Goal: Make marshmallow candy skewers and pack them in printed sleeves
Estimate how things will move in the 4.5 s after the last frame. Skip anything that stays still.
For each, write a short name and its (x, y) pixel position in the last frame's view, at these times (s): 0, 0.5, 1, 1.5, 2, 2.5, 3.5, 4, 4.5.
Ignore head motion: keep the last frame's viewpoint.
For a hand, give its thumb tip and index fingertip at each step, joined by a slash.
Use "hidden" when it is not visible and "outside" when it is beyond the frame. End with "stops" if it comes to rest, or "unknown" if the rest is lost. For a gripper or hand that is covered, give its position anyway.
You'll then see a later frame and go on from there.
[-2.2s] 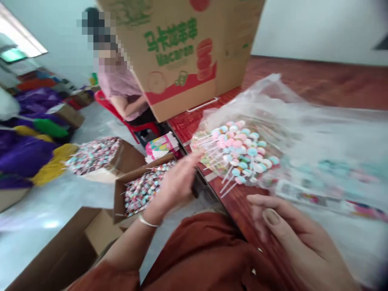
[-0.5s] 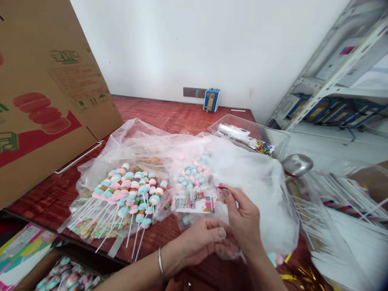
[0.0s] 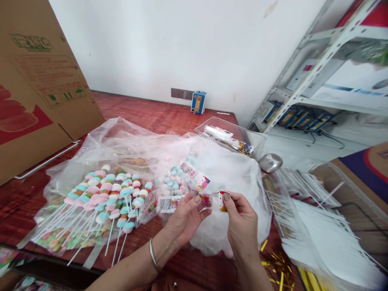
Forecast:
printed clear candy sleeve: (197, 202) (201, 193) (201, 198) (194, 200) (189, 201) (169, 193) (170, 201) (168, 203) (13, 225)
stack of printed sleeves: (182, 204) (190, 205) (180, 203) (198, 209) (198, 217) (191, 209) (177, 191) stops
left hand: (202, 198)/(201, 193) (197, 193)/(195, 204) (198, 205)/(210, 200) (197, 188)/(191, 198) (188, 185)/(184, 190) (171, 185)/(168, 186) (171, 194)/(167, 198) (175, 200)/(172, 204) (24, 215)/(14, 229)
right hand: (224, 196)/(222, 195) (216, 195)/(212, 193) (213, 200)/(210, 195) (215, 196)/(213, 211) (211, 200)/(208, 205) (181, 189)/(175, 183) (185, 207)/(184, 195) (191, 207)/(183, 208) (149, 203)/(142, 200)

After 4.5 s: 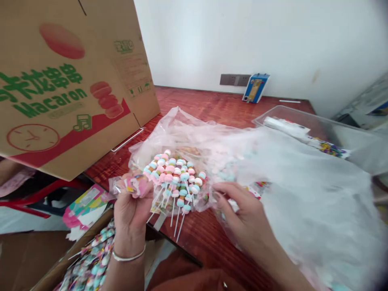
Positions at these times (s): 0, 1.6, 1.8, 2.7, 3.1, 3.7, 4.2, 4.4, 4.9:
printed clear candy sleeve: (129, 186) (208, 182) (211, 181) (217, 182) (218, 175) (222, 176) (229, 177) (230, 176) (238, 176)
pastel marshmallow skewer with pink end: hidden (247, 213) (244, 208) (230, 203) (230, 203) (232, 199) (234, 198) (234, 196) (243, 190)
left hand: (135, 181)/(127, 188) (215, 176)/(211, 179) (217, 174)/(215, 174) (219, 170)/(220, 174) (223, 173)/(226, 175) (221, 169)/(232, 175) (228, 171)/(235, 185) (228, 170)/(235, 178) (240, 177)/(250, 182)
right hand: (219, 196)/(212, 191) (280, 245)/(272, 246) (270, 238)/(265, 240) (246, 231)/(243, 234) (247, 226)/(243, 239) (247, 226)/(241, 233) (245, 221)/(243, 216) (247, 221)/(243, 222) (255, 210)/(248, 220)

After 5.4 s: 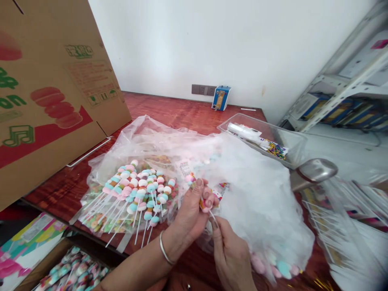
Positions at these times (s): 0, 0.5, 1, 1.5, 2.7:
printed clear candy sleeve: (193, 183) (199, 187) (209, 191) (225, 213) (258, 268)
pastel marshmallow skewer with pink end: (198, 194) (202, 193) (210, 194) (225, 216) (258, 268)
left hand: (203, 179)/(207, 183) (216, 192)/(216, 191) (225, 212)/(229, 204) (237, 244)/(245, 234) (226, 256)/(237, 261)
right hand: (216, 226)/(208, 223) (216, 220)/(209, 218) (224, 226)/(216, 231) (238, 244)/(229, 246) outside

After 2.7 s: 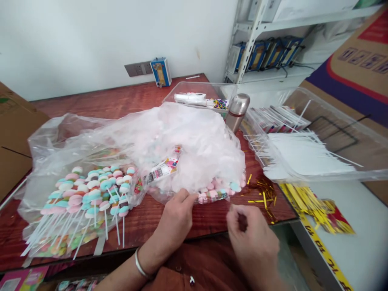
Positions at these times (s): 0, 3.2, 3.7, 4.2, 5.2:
printed clear candy sleeve: (213, 196) (162, 228) outside hidden hidden
pastel marshmallow skewer with pink end: (213, 196) (162, 228) outside hidden hidden
printed clear candy sleeve: hidden hidden hidden (155, 175) (171, 179)
left hand: (188, 201)/(199, 200) (175, 248)/(177, 225) outside (93, 249)/(76, 239) (170, 176)/(173, 175)

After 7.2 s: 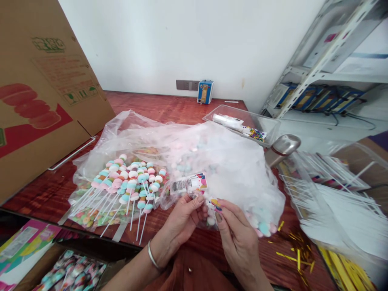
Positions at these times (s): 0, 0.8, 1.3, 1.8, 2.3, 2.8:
left hand: (204, 197)/(204, 199) (193, 188)/(196, 189) (200, 196)/(198, 199) (202, 197)/(200, 198) (200, 199)/(200, 199) (195, 195)/(196, 193)
right hand: (221, 216)/(212, 206) (220, 219)/(210, 218) (224, 216)/(213, 211) (215, 213)/(208, 206) (207, 214)/(206, 204) (211, 224)/(205, 214)

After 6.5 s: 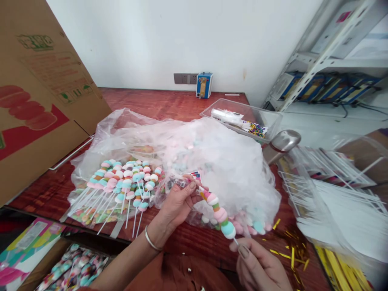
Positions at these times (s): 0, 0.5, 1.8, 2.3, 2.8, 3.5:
printed clear candy sleeve: (194, 187) (189, 184) (199, 172) (205, 181) (208, 165) (199, 163)
pastel marshmallow skewer with blue end: (221, 215) (208, 216) (208, 206) (210, 204) (218, 194) (213, 191)
left hand: (196, 183)/(193, 182) (197, 179)/(194, 181) (196, 177)/(204, 176) (208, 189)/(213, 192) (200, 186)/(195, 177) (207, 165)/(212, 167)
right hand: (241, 245)/(230, 252) (224, 244)/(218, 249) (218, 234)/(215, 240) (218, 230)/(214, 237) (227, 218)/(221, 222) (221, 214)/(219, 210)

